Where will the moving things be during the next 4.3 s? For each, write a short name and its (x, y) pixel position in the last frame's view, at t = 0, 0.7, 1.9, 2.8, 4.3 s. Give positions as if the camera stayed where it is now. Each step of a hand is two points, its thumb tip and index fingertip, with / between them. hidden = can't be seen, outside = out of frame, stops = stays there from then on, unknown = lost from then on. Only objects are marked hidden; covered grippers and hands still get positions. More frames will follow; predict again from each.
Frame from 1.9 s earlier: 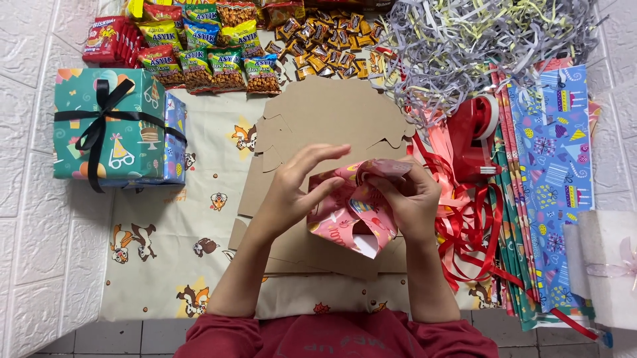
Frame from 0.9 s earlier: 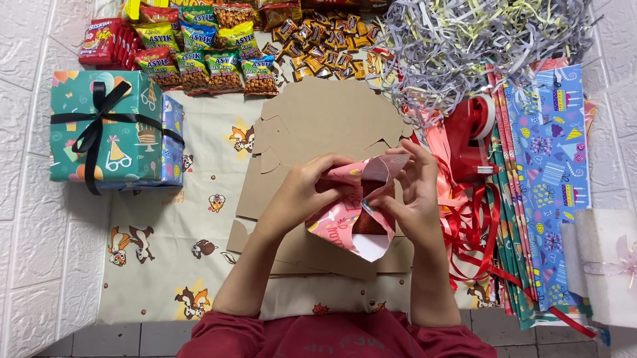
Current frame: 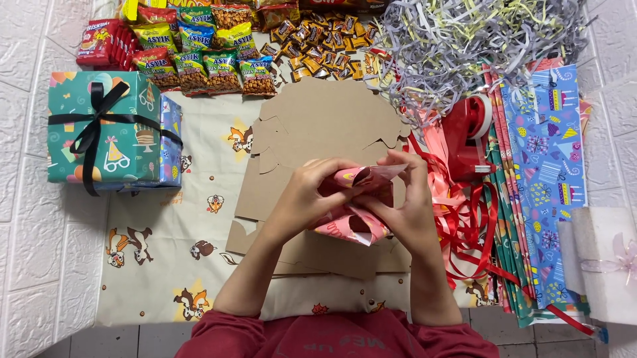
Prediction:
left hand: (359, 193)/(361, 170) (351, 185)/(356, 170) (341, 186)/(347, 169) (348, 191)/(352, 174) (342, 230)/(342, 223)
right hand: (356, 202)/(392, 154) (380, 187)/(384, 179) (374, 179)/(376, 167) (368, 180)/(369, 166) (362, 224)/(358, 214)

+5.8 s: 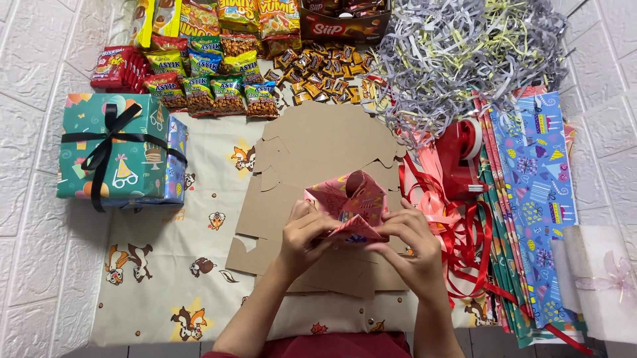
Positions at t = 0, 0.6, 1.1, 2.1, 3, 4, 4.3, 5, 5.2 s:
left hand: (344, 230)/(342, 228) (321, 235)/(322, 235) (330, 197)/(332, 164) (338, 183)/(350, 172) (353, 190)/(355, 175) (347, 182)/(354, 175) (348, 181)/(354, 175) (355, 187)/(360, 183) (350, 188)/(357, 183)
right hand: (365, 248)/(376, 232) (366, 237)/(369, 232) (367, 237)/(372, 233) (370, 188)/(370, 172) (362, 185)/(367, 181) (376, 183)/(372, 176) (384, 178)/(379, 183) (353, 199)/(350, 175) (365, 195)/(363, 177)

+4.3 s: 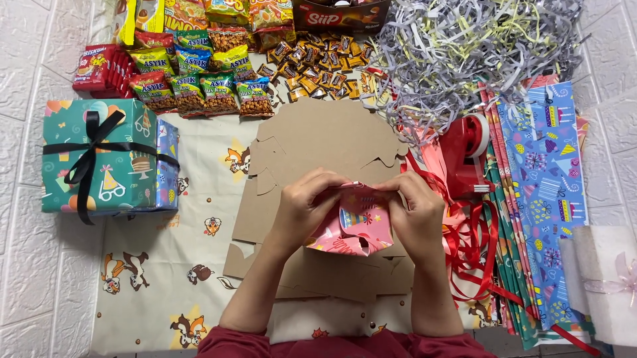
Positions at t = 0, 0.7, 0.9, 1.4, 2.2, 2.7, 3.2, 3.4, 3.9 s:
left hand: (344, 191)/(351, 186) (352, 198)/(357, 195) (347, 199)/(354, 194) (347, 201)/(352, 195) (339, 229)/(331, 198) (338, 242)/(339, 240) (350, 247)/(347, 235) (350, 242)/(347, 240) (351, 233)/(352, 233)
right hand: (383, 186)/(378, 192) (350, 210)/(346, 185) (363, 206)/(360, 186) (351, 238)/(361, 217) (354, 229)/(367, 207) (362, 250)/(381, 215) (366, 247)/(371, 246) (362, 249)/(367, 242) (367, 232)/(367, 228)

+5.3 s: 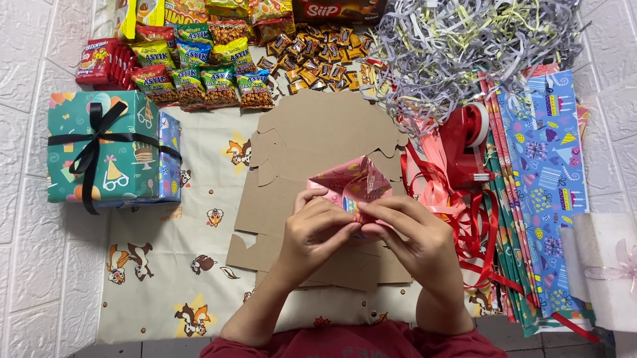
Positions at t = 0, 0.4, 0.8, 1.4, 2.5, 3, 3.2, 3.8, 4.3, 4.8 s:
box in pink wrapping paper: (349, 198) (348, 198) (346, 196) (348, 197) (345, 192) (345, 196) (344, 202) (342, 210) stops
left hand: (359, 224)/(357, 224) (358, 225)/(354, 220) (358, 221)/(356, 222) (359, 226)/(352, 215) (358, 216)/(357, 214) (355, 214)/(353, 217) (347, 204)/(348, 203) (336, 218)/(341, 200) (330, 218)/(343, 204) (330, 212)/(335, 202)
right hand: (367, 223)/(361, 209) (366, 225)/(358, 209) (371, 220)/(365, 211) (368, 223)/(360, 218) (371, 214)/(368, 209) (365, 208)/(358, 207) (360, 213)/(359, 185) (357, 213)/(359, 203) (356, 192)/(387, 147) (369, 187)/(381, 151)

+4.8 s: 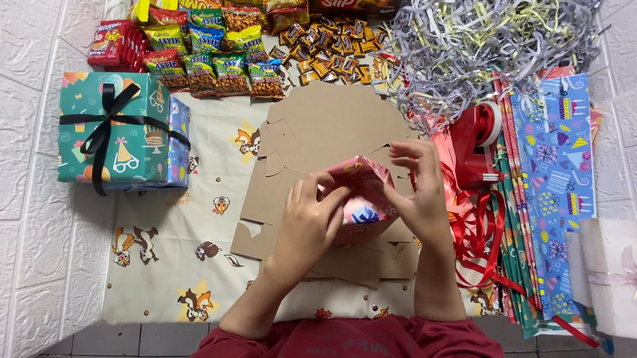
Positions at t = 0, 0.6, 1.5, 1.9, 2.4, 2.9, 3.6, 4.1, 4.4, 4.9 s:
box in pink wrapping paper: (356, 201) (348, 194) (355, 186) (359, 184) (357, 184) (358, 185) (358, 184) (359, 186) (359, 193) (360, 199)
left hand: (341, 203)/(347, 194) (334, 209)/(311, 158) (347, 188)/(329, 160) (342, 186)/(344, 160) (339, 182)/(350, 161) (342, 191)/(350, 155) (355, 200)/(349, 194) (294, 177)/(325, 141) (317, 189)/(324, 150) (356, 218)/(356, 202)
right hand: (381, 180)/(396, 144) (363, 219)/(356, 200) (374, 194)/(397, 147) (378, 171)/(375, 152) (374, 175)/(375, 180) (366, 208)/(362, 186) (368, 203)/(359, 198) (377, 202)/(361, 203) (373, 207)/(361, 209) (374, 229)/(371, 184)

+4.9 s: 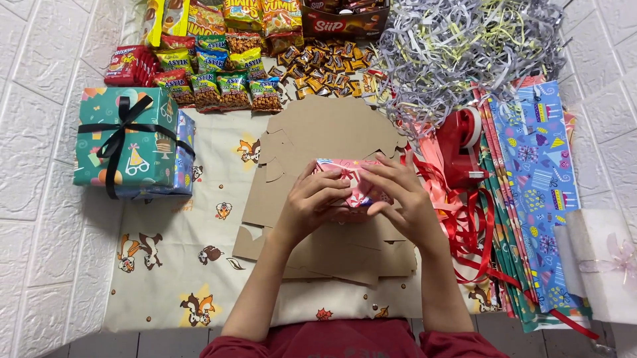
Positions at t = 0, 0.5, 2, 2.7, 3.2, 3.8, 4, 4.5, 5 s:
box in pink wrapping paper: (353, 188) (355, 182) (358, 164) (358, 163) (356, 164) (356, 163) (356, 163) (358, 175) (359, 175)
left hand: (351, 208)/(349, 192) (355, 210)/(353, 186) (365, 175)/(365, 172) (366, 176)/(362, 165) (368, 171)/(365, 166) (368, 168)/(366, 168) (330, 156)/(339, 136) (356, 174)/(345, 138) (351, 173)/(345, 137)
right hand: (366, 213)/(362, 173) (370, 193)/(363, 165) (373, 167)/(375, 150) (372, 167)/(370, 169) (373, 168)/(373, 168) (373, 165)/(373, 170) (378, 169)/(376, 176) (372, 152)/(382, 156) (373, 159)/(379, 135)

